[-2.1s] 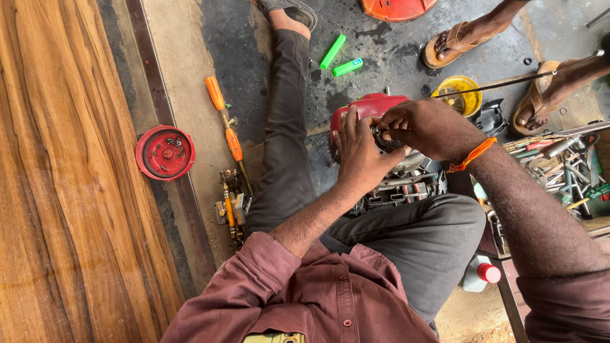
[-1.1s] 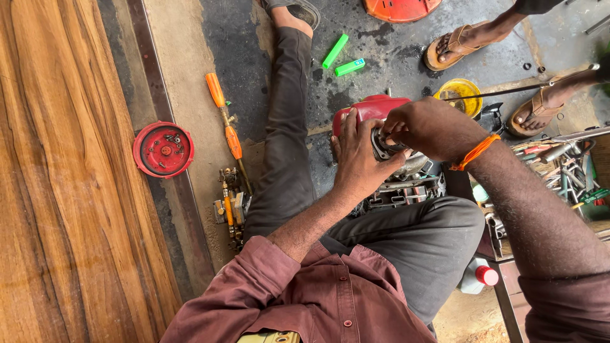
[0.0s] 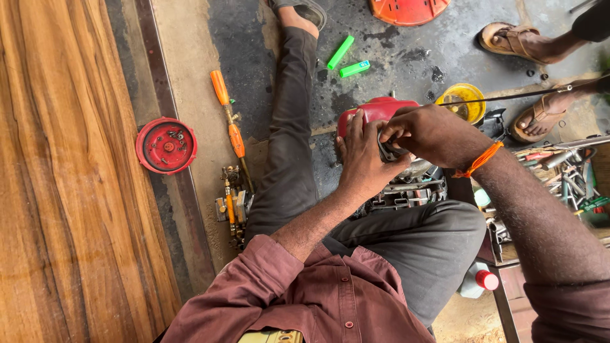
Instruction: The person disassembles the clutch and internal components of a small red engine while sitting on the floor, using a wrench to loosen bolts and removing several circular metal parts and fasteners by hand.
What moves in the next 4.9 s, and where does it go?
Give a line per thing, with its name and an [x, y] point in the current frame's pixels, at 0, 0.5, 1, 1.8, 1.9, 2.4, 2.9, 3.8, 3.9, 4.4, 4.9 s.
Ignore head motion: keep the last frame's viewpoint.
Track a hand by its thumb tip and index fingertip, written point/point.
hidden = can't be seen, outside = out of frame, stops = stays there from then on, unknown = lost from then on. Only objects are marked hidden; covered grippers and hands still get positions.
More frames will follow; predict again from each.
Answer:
right hand: [392, 144]/[384, 139] [390, 143]/[399, 134] [391, 146]/[381, 137] [388, 146]/[394, 135] [389, 147]/[395, 137] [388, 144]/[394, 132] [395, 144]/[388, 133] [395, 142]/[397, 138] [392, 144]/[403, 138] [389, 140]/[406, 136] [390, 140]/[407, 135]

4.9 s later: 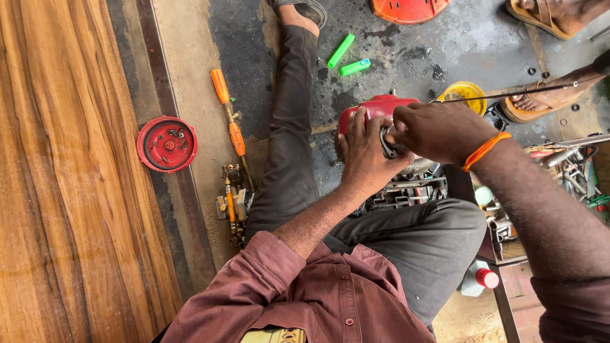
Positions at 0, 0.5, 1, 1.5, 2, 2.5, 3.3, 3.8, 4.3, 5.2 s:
right hand: [392, 137]/[408, 133] [387, 140]/[392, 131] [389, 140]/[404, 138] [387, 142]/[402, 139] [387, 140]/[403, 136] [396, 145]/[404, 145] [392, 141]/[403, 142] [387, 147]/[392, 132] [389, 145]/[400, 134] [395, 146]/[399, 137]

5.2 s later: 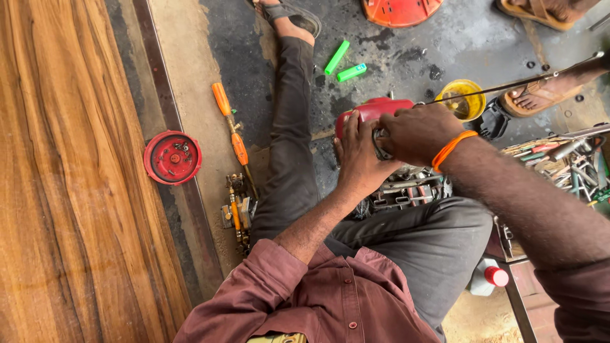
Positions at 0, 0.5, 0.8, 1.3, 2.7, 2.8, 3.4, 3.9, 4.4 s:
round dark metal clutch: [384, 141] [383, 139] [382, 141] [381, 140] [400, 137] stops
left hand: [408, 161]/[377, 120] [408, 161]/[375, 120] [406, 161]/[376, 120] [406, 161]/[374, 119] [387, 146]/[379, 135] [388, 148]/[380, 135] [389, 147]/[386, 135] [352, 135]/[346, 115] [305, 169]/[274, 142]
right hand: [391, 145]/[395, 137] [391, 144]/[392, 135] [385, 144]/[388, 136] [389, 146]/[390, 136] [410, 132]/[417, 120] [409, 133]/[418, 123] [406, 132]/[425, 131] [401, 131]/[419, 123] [400, 129]/[420, 126]

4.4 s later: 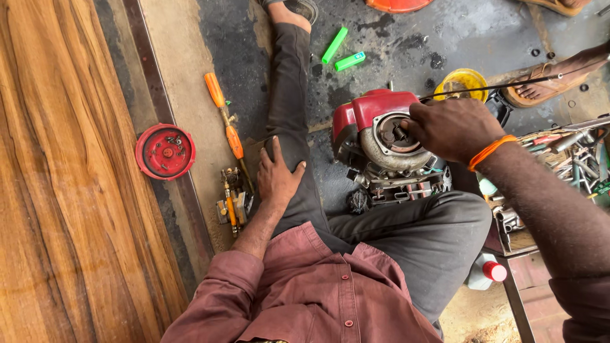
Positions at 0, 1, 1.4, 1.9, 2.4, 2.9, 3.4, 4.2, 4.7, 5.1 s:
small red engine: [387, 149] [387, 149] [387, 149] [400, 144] [404, 137] [402, 138] [393, 131] [391, 136] stops
silver open-end wrench: hidden hidden hidden hidden hidden hidden hidden hidden [479, 138] [446, 127]
left hand: [304, 165]/[272, 137] [302, 164]/[272, 138] [312, 151]/[291, 130] [418, 128]/[417, 111] [420, 122]/[420, 111] [422, 127]/[417, 112] [417, 121]/[409, 111] [404, 106]/[411, 93] [401, 109]/[411, 97] [405, 111]/[413, 102]
right hand: [402, 125]/[422, 121] [405, 128]/[425, 119] [411, 130]/[429, 125] [444, 165]/[449, 157] [436, 160]/[431, 150] [442, 142]/[446, 140] [420, 151]/[424, 156] [443, 164]/[439, 161] [491, 146]/[491, 138] [455, 134]/[458, 124]

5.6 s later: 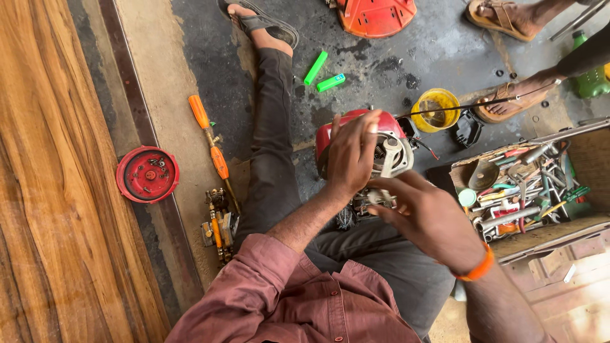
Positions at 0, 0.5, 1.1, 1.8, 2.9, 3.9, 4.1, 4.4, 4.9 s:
small red engine: [366, 160] [364, 167] [355, 155] [367, 158] [373, 158] [381, 160] [382, 158] [379, 156] [376, 158]
silver open-end wrench: [386, 170] [347, 132] [371, 112] [450, 151] [378, 163] [460, 195] [455, 208] [452, 206] [471, 174]
left hand: [373, 128]/[381, 114] [351, 148]/[339, 125] [388, 201]/[374, 151] [396, 183]/[382, 144] [374, 134]/[375, 111] [395, 143]/[397, 132] [396, 143]/[392, 133] [395, 140]/[394, 132] [386, 127]/[394, 114]
right hand: [376, 211]/[375, 180] [324, 131]/[341, 119] [346, 97]/[359, 90] [474, 141]/[478, 128] [377, 179]/[367, 171] [465, 221]/[456, 201] [458, 224]/[458, 212] [456, 225]/[460, 214] [502, 181]/[500, 169]

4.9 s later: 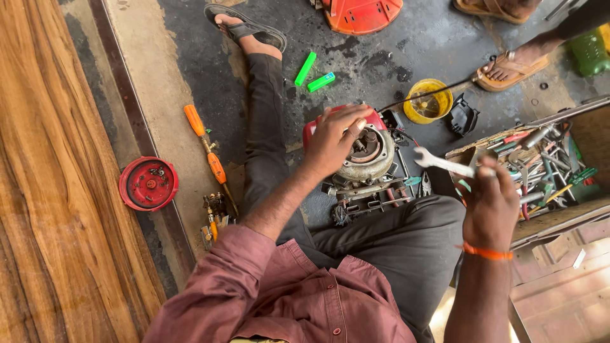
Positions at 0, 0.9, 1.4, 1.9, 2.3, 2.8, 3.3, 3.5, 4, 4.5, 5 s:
silver open-end wrench: [455, 168] [432, 152] [418, 143] [369, 171] [335, 125] [379, 137] [434, 152] [436, 153] [413, 133] [409, 132] [352, 151]
left hand: [365, 127]/[372, 115] [394, 178]/[361, 125] [384, 180]/[351, 128] [379, 180]/[346, 127] [370, 183]/[359, 147] [366, 177]/[340, 127] [373, 169]/[347, 126] [374, 161]/[361, 128] [365, 140]/[372, 125] [363, 138]/[366, 132] [343, 127]/[347, 113]

